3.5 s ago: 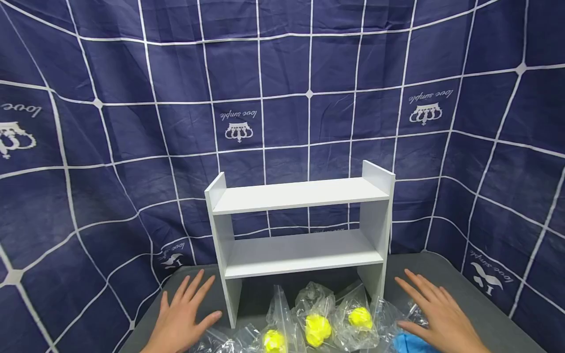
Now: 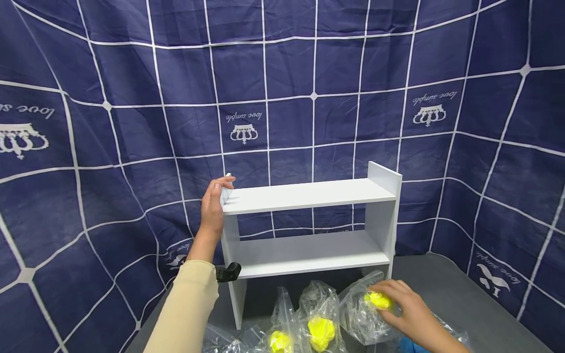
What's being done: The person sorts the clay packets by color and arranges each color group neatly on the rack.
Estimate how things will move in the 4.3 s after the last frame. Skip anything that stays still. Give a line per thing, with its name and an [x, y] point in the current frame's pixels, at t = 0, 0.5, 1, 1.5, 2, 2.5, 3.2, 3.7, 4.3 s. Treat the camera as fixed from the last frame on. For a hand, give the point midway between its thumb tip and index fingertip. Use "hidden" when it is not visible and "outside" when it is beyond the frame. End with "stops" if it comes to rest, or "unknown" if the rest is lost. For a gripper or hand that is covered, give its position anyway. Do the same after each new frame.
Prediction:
yellow clay packet in clear bag: [377, 300] [375, 265] [373, 208] [366, 181] [360, 179] [359, 179] stops
right hand: [372, 305] [373, 268] [369, 212] [364, 179] [359, 176] [360, 176] [364, 181] [366, 219] [323, 306]

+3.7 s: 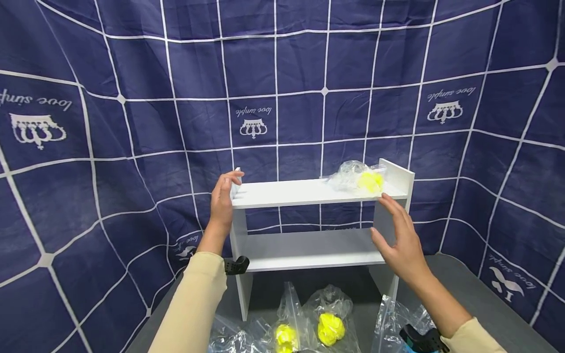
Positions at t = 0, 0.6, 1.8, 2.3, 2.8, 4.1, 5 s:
yellow clay packet in clear bag: [330, 329] [330, 329] [329, 328] [330, 330] [333, 326] [325, 267] [317, 167]
right hand: [375, 218] [329, 303] [326, 333] [327, 335] [329, 329] [329, 266] [318, 163]

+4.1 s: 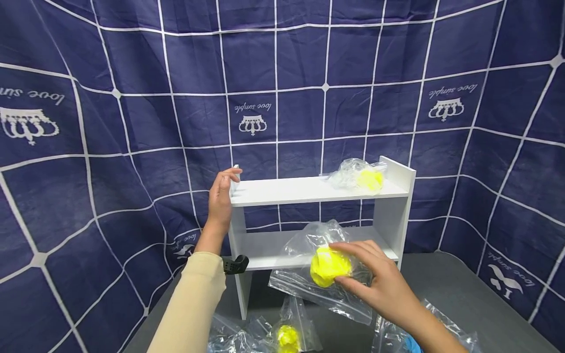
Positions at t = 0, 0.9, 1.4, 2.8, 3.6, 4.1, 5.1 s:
yellow clay packet in clear bag: [328, 267] [320, 165] [323, 177] stops
right hand: [332, 265] [320, 161] [324, 174] [333, 180] [314, 268] [289, 325] [284, 349]

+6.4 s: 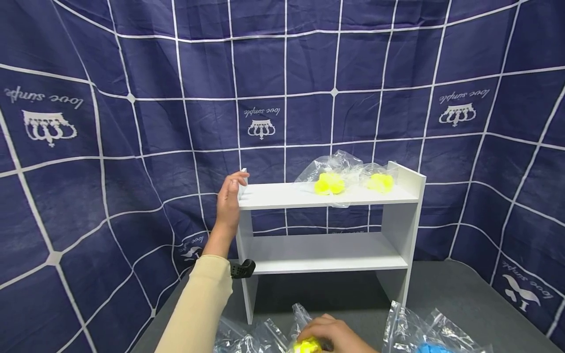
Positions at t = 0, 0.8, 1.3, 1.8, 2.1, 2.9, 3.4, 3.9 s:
yellow clay packet in clear bag: [305, 345] [312, 263] [298, 196] [287, 186] stops
right hand: outside [316, 266] [298, 195] [283, 181] [281, 186] [295, 188] [348, 221] [381, 266]

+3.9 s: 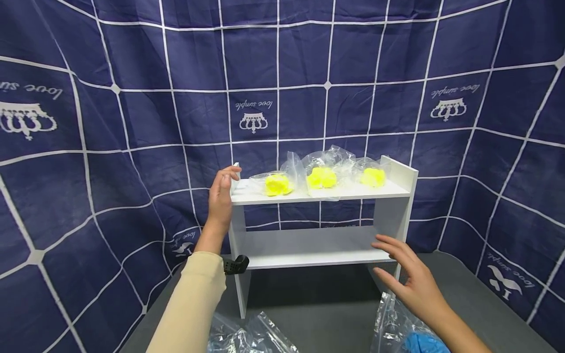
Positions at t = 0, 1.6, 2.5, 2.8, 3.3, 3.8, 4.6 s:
blue clay packet in clear bag: [424, 343] [421, 344] [420, 337] [411, 320] [385, 273] [365, 241] [358, 235]
right hand: [374, 261] [417, 352] [414, 343] [405, 324] [378, 274] [362, 240] [361, 238]

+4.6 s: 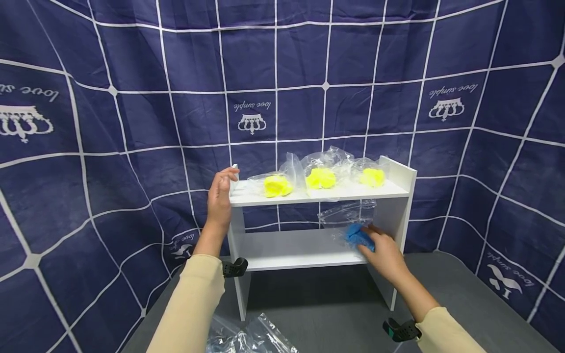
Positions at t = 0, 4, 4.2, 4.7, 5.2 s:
blue clay packet in clear bag: hidden [436, 348] [423, 337] [391, 306] [362, 266]
right hand: [360, 238] outside [415, 339] [379, 299] [357, 261]

